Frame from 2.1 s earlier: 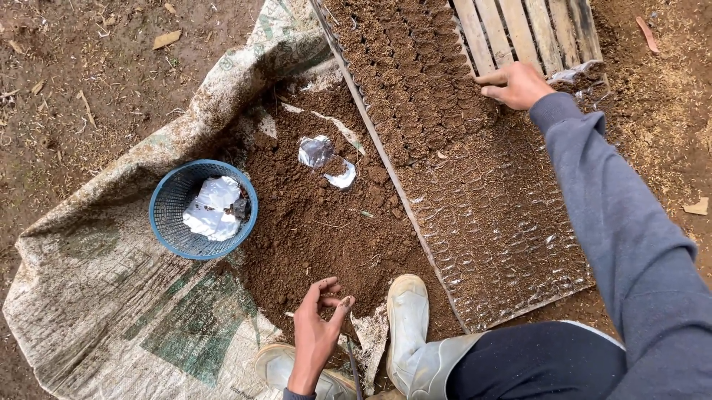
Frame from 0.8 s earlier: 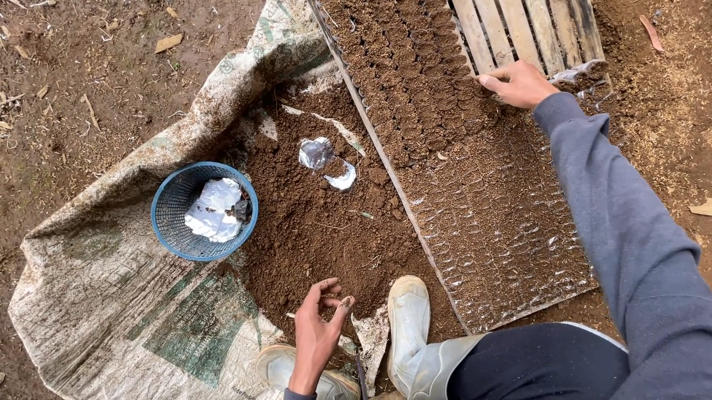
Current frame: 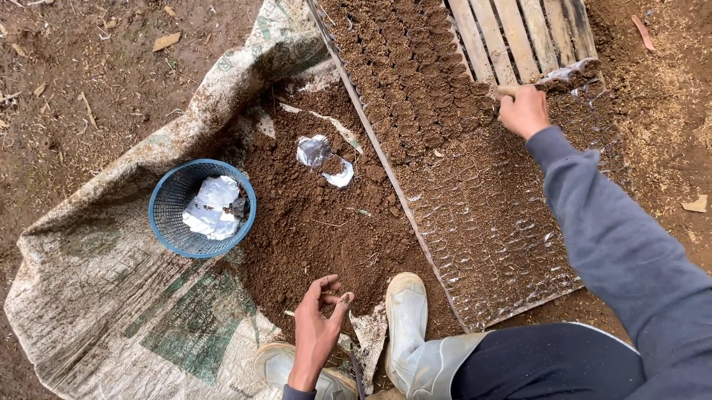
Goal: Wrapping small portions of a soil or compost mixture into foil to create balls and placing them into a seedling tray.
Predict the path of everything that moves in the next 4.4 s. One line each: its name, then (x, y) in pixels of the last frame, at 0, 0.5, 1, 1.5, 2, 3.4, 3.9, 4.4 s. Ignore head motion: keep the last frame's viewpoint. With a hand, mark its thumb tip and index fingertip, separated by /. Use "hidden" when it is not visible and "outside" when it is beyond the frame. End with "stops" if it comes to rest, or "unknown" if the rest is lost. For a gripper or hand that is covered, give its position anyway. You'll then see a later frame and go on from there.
small clear silvery plastic sleeve: (315, 149) (315, 149) (315, 149) (315, 149) (315, 149) (305, 153) (316, 156) (321, 233)
small square silver foil piece: hidden hidden hidden hidden hidden (311, 149) (324, 158) (313, 175)
left hand: (350, 300)/(336, 277) (350, 300)/(335, 277) (351, 301)/(336, 277) (351, 300)/(338, 276) (354, 298)/(340, 274) (246, 393)/(221, 339) (260, 375)/(235, 322) (294, 344)/(265, 302)
right hand: (506, 100)/(497, 91) (496, 102)/(492, 89) (488, 104)/(493, 96) (492, 76)/(483, 66) (507, 64)/(496, 55) (324, 149)/(329, 125) (336, 152)/(342, 146) (349, 209)/(351, 196)

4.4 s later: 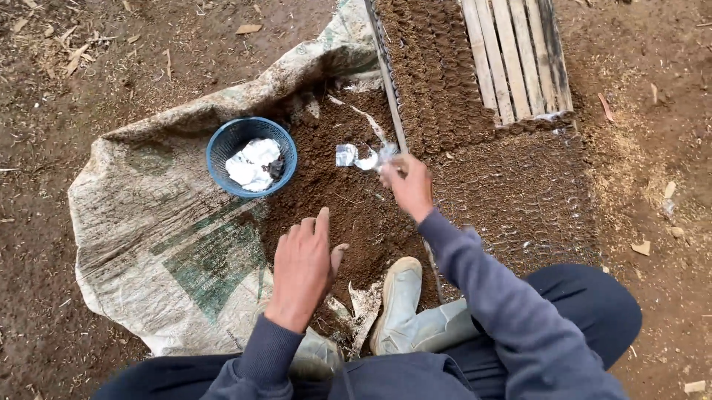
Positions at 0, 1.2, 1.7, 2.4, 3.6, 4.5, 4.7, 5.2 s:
small clear silvery plastic sleeve: (387, 158) (398, 231) (389, 217) (382, 222) (384, 237) (376, 237) (371, 236) (348, 220)
left hand: (343, 249)/(324, 214) (375, 236)/(377, 242) (387, 240)/(377, 228) (367, 236)/(354, 226) (380, 248)/(376, 253) (369, 247)/(373, 240) (365, 244)/(365, 236) (348, 225)/(341, 215)
right hand: (389, 170)/(391, 163) (400, 228)/(395, 232) (391, 235)/(388, 227) (392, 239)/(388, 221) (387, 239)/(384, 236) (379, 245)/(379, 243) (374, 253)/(373, 250) (373, 243)/(392, 228)

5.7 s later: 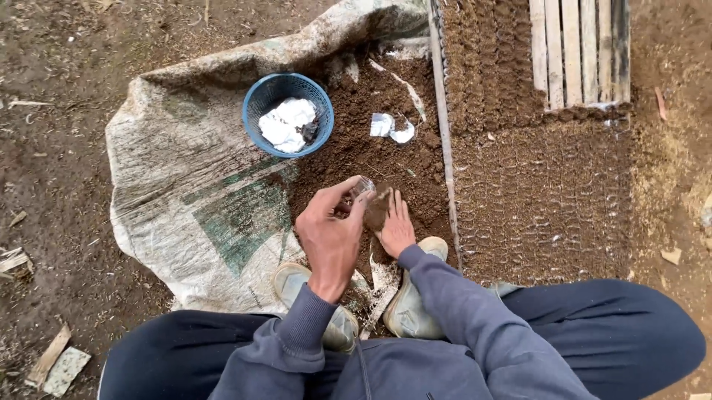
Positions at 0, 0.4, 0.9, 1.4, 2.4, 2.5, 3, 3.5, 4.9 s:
left hand: (369, 191)/(357, 177) (358, 191)/(345, 177) (361, 199)/(349, 185) (374, 209)/(358, 194) (362, 211)/(364, 214) (365, 205)/(365, 217) (367, 202)/(365, 220) (368, 218)/(367, 231) (352, 203)/(356, 192)
right hand: (368, 230)/(387, 201) (361, 212)/(358, 203) (389, 192)/(385, 189) (350, 229)/(359, 200) (399, 207)/(379, 205) (401, 207)/(381, 203) (389, 228)/(379, 206) (385, 219)/(385, 213) (379, 242)/(408, 219)

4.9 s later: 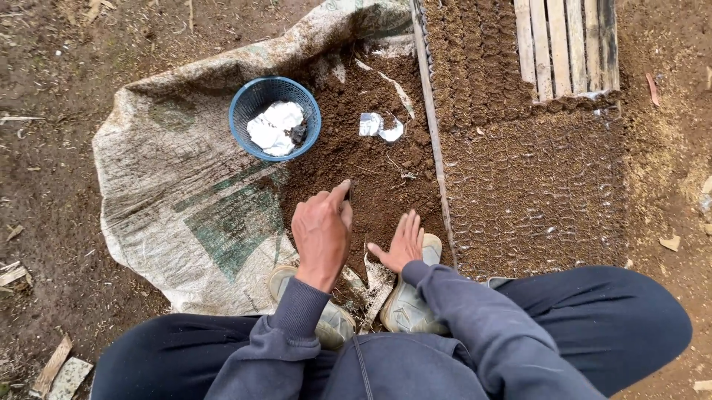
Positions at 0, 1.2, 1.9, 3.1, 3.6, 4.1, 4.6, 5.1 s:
small clear silvery plastic sleeve: (348, 192) (349, 200) (354, 209) (371, 195) (370, 221) (364, 221) (363, 218) (361, 212)
left hand: (340, 199)/(345, 189) (341, 208)/(345, 195) (347, 211)/(356, 203) (364, 199)/(367, 190) (358, 197)/(378, 219) (354, 201)/(371, 222) (351, 199)/(372, 212) (343, 189)/(371, 204)
right hand: (372, 237)/(401, 213) (371, 192)/(363, 193) (387, 197)/(367, 193) (382, 197)/(378, 190) (384, 214)/(375, 203) (401, 233)/(369, 209) (377, 228)/(373, 215) (379, 222)/(378, 221)

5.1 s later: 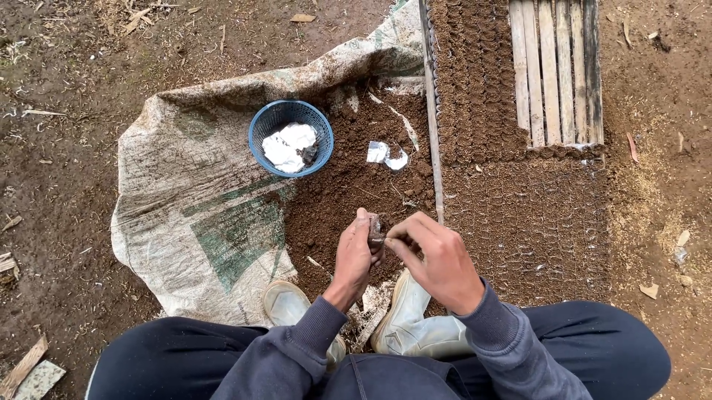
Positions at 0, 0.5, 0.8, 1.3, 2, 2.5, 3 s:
small clear silvery plastic sleeve: (376, 230) (378, 230) (378, 231) (377, 230) (379, 236) (398, 229) (376, 230)
left hand: (360, 209)/(384, 225) (363, 210)/(385, 225) (365, 211)/(384, 226) (358, 210)/(380, 223) (364, 210)/(394, 226) (364, 211)/(388, 210) (357, 208)/(387, 226)
right hand: (393, 239)/(392, 239) (387, 241)/(386, 240) (386, 242)/(387, 244) (417, 229)/(410, 224) (392, 236)/(387, 228) (417, 221)/(405, 215) (383, 248)/(386, 236)

